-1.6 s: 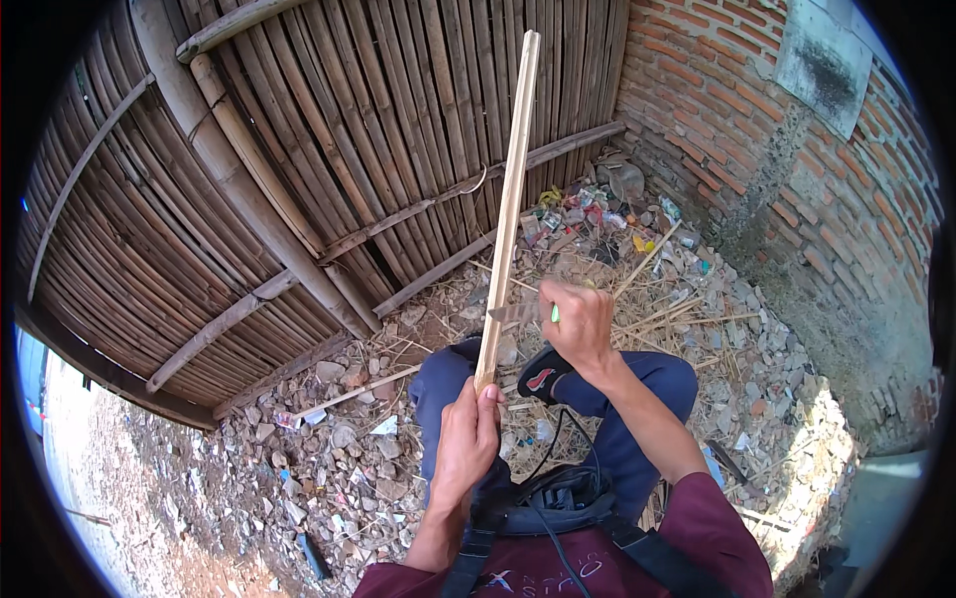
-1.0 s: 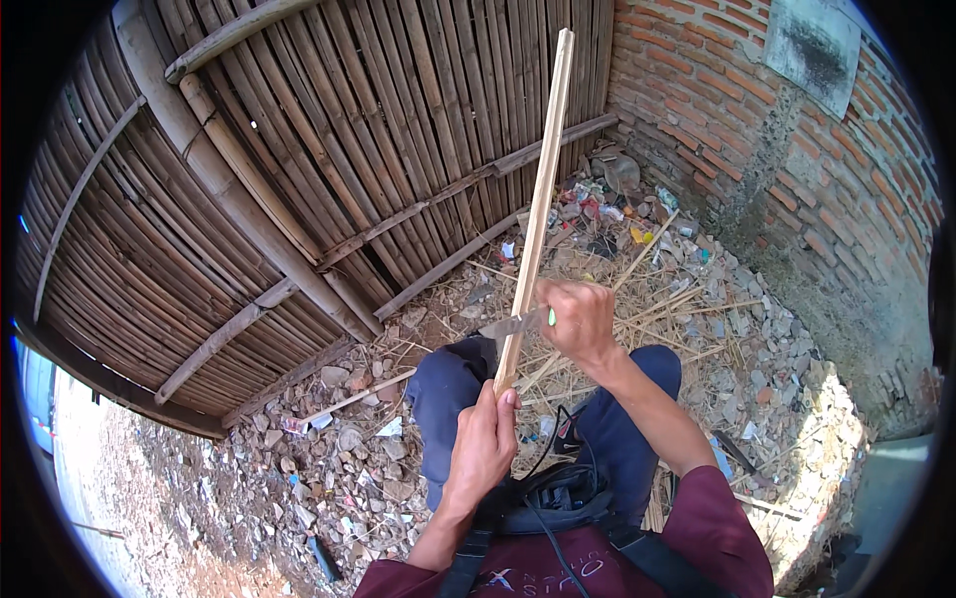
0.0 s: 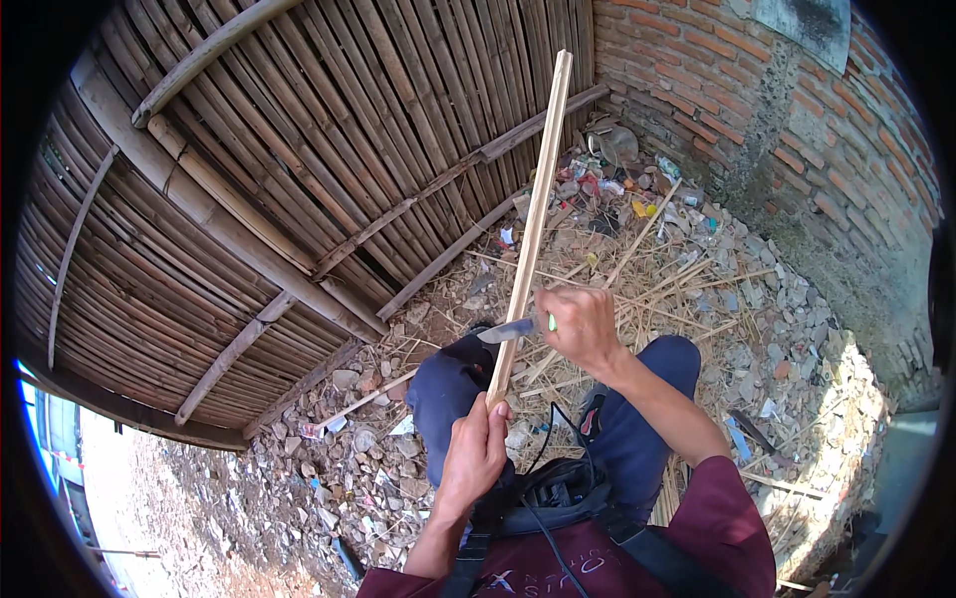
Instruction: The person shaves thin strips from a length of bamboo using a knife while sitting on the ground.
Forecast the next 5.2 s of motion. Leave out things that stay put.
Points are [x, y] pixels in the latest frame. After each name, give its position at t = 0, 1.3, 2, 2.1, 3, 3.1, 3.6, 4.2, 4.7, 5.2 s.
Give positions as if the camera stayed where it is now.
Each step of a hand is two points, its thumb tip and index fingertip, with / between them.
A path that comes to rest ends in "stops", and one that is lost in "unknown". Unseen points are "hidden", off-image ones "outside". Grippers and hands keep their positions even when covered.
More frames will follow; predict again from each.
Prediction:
long pale bamboo strip: [532, 242] [532, 288] [553, 268] [558, 272] [548, 276] [544, 277] [558, 261] [558, 235] [566, 236] [558, 244]
green-handled knife: [527, 326] [601, 209] [550, 282] [550, 284] [595, 222] [587, 243] [558, 311] [530, 376] [531, 374] [536, 353]
left hand: [502, 404]/[503, 414] [497, 437]/[499, 449] [506, 432]/[503, 435] [506, 435]/[505, 436] [500, 442]/[491, 442] [498, 440]/[492, 441] [501, 421]/[507, 399] [515, 407]/[511, 388] stops
right hand: [546, 310]/[548, 307] [604, 221]/[595, 207] [559, 285]/[561, 279] [561, 286]/[565, 283] [601, 239]/[598, 231] [597, 253]/[592, 243] [569, 309]/[566, 300] [542, 361]/[545, 350] [538, 352]/[550, 345] [545, 338]/[550, 333]

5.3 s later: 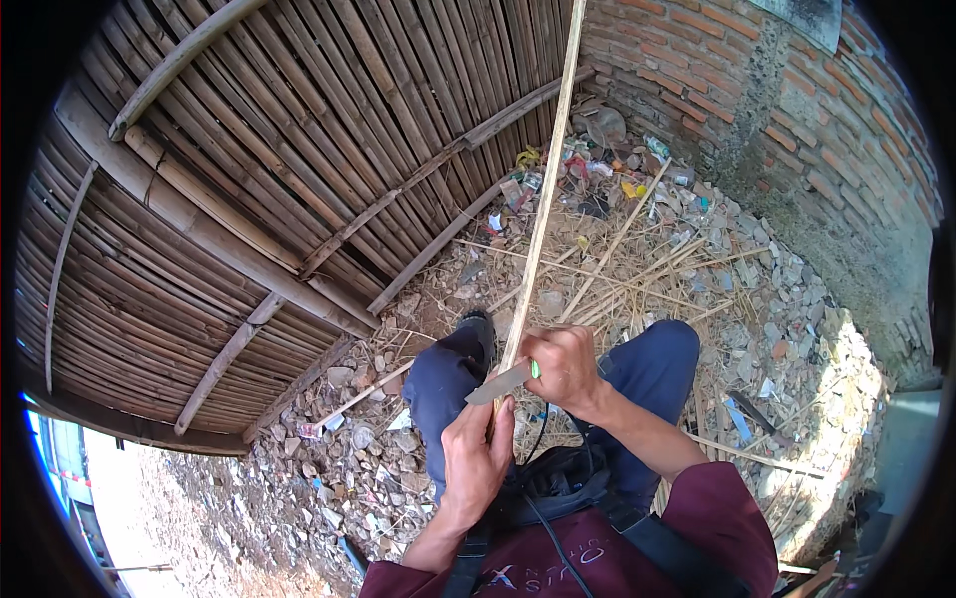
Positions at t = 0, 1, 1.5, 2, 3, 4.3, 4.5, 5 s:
long pale bamboo strip: [542, 221] [551, 240] [538, 248] [532, 251] [509, 253] [511, 290] [462, 304] [472, 324]
green-handled knife: [512, 378] [545, 307] [532, 309] [524, 314] [523, 264] [606, 156] [615, 246] [541, 222]
left hand: [507, 408]/[497, 380] [506, 421]/[497, 390] [497, 420]/[485, 387] [492, 420]/[479, 387] [478, 433]/[466, 402] [471, 442]/[466, 419] [454, 427]/[467, 415] [458, 399]/[481, 408]
right hand: [520, 361]/[529, 352] [552, 297]/[554, 295] [550, 298]/[546, 295] [543, 309]/[536, 299] [535, 255]/[538, 256] [603, 177]/[609, 179] [616, 250]/[617, 255] [533, 227]/[537, 211]

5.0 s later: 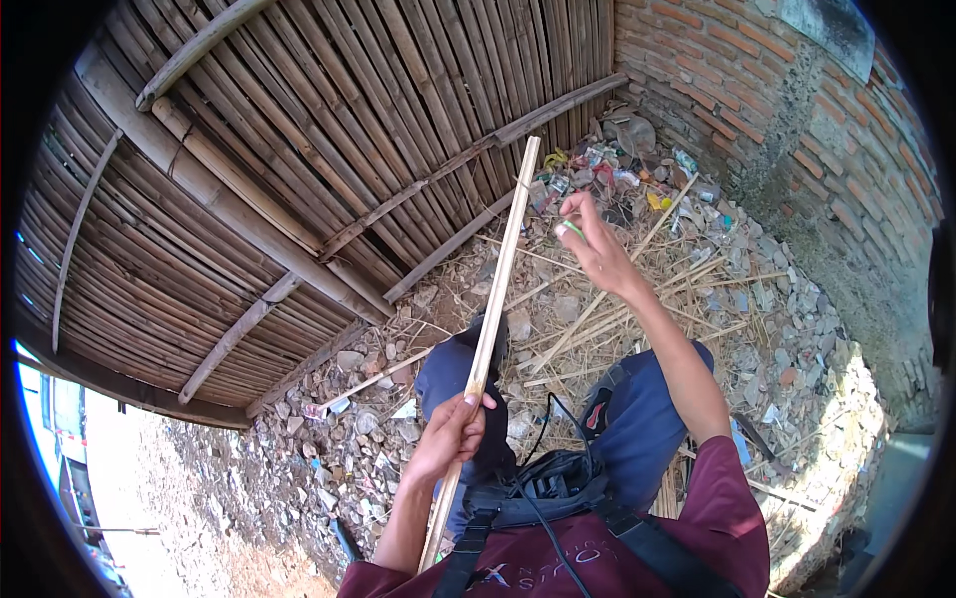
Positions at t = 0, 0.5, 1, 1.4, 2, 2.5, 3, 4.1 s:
long pale bamboo strip: [491, 321] [481, 304] [481, 307] [475, 307] [463, 314] [467, 312] [474, 313] hidden
green-handled knife: [569, 227] [491, 329] [488, 344] [485, 337] [477, 350] [487, 334] [483, 341] [507, 287]
left hand: [470, 394]/[491, 406] [467, 371]/[489, 387] [466, 370]/[484, 391] [457, 374]/[471, 402] [451, 383]/[463, 413] [452, 391]/[460, 423] [454, 393]/[462, 424] unknown
right hand: [561, 232]/[566, 216] [516, 342]/[514, 329] [514, 356]/[512, 348] [513, 345]/[506, 341] [509, 355]/[502, 351] [516, 339]/[513, 335] [513, 346]/[509, 343] [532, 305]/[530, 300]

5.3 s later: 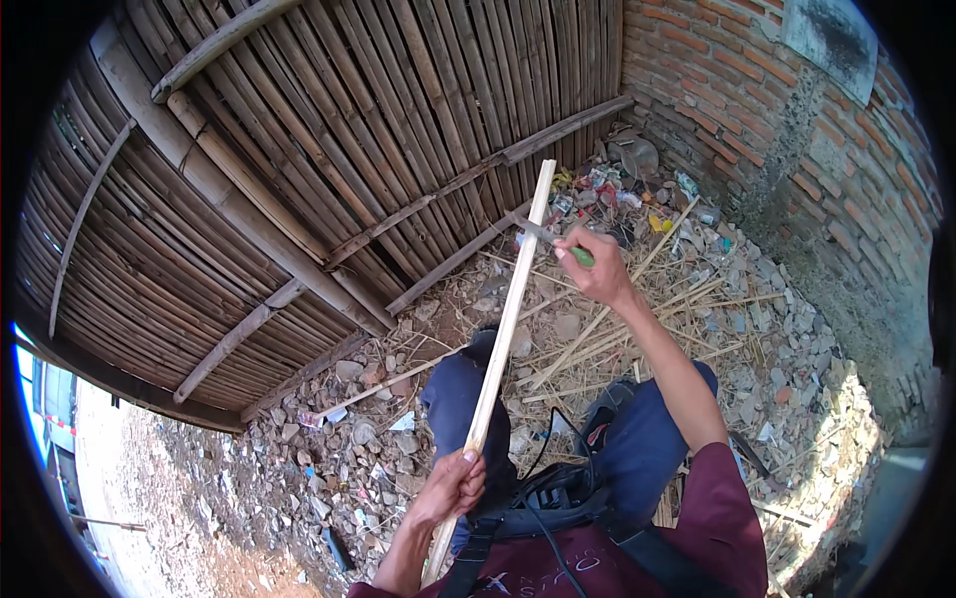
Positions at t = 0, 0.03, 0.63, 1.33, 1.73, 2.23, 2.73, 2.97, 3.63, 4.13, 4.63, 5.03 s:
long pale bamboo strip: [499, 356] [500, 358] [490, 362] [504, 369] [504, 370] [504, 373] [486, 359] [469, 366] [491, 308] [499, 296] stops
green-handled knife: [554, 241] [559, 230] [537, 267] [580, 213] [572, 221] [579, 214] [615, 219] [590, 243] [495, 351] [496, 362] [500, 358] [500, 349]
left hand: [469, 443]/[469, 470] [470, 447]/[470, 474] [462, 456]/[462, 482] [467, 468]/[466, 495] [469, 468]/[467, 495] [471, 468]/[469, 493] [462, 447]/[466, 472] [463, 411]/[475, 429] [481, 377]/[496, 387] [486, 389]/[495, 399] [491, 394]/[495, 401] [486, 401]/[490, 409]
right hand: [564, 256]/[564, 254] [565, 253]/[567, 252] [555, 275]/[557, 272] [579, 225]/[582, 227] [582, 225]/[585, 226] [584, 225]/[586, 224] [612, 208]/[613, 209] [589, 231]/[589, 229] [520, 364]/[517, 355] [522, 369]/[517, 362] [525, 366]/[520, 359] [529, 352]/[526, 346]

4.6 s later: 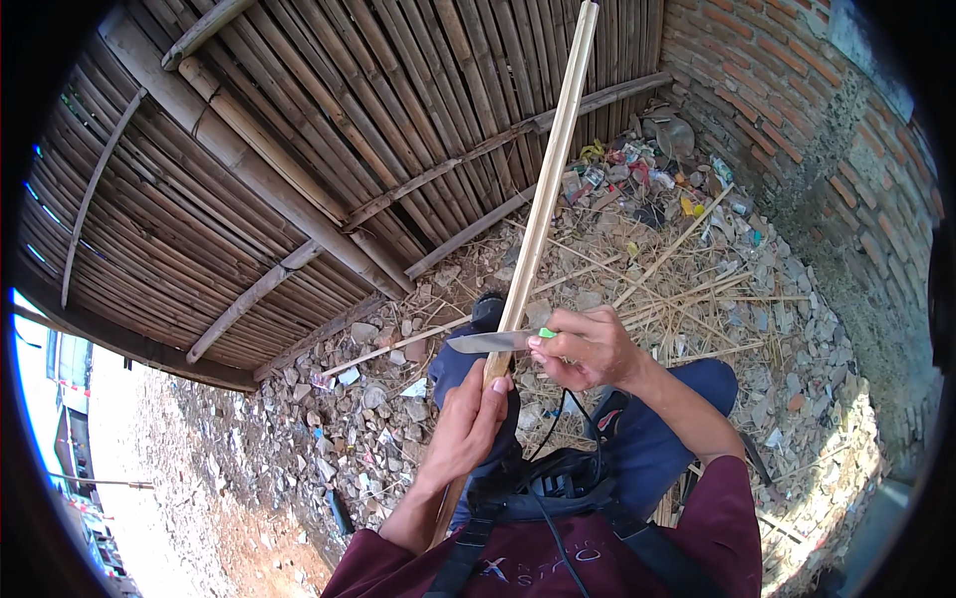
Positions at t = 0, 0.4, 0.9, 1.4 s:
green-handled knife: [515, 341] [516, 331] [530, 299] [540, 282]
left hand: [502, 379]/[506, 385] [497, 385]/[501, 394] [499, 394]/[501, 403] [499, 399]/[492, 406]
right hand: [542, 352]/[536, 345] [547, 337]/[544, 331] [557, 319]/[554, 315] [564, 301]/[563, 297]

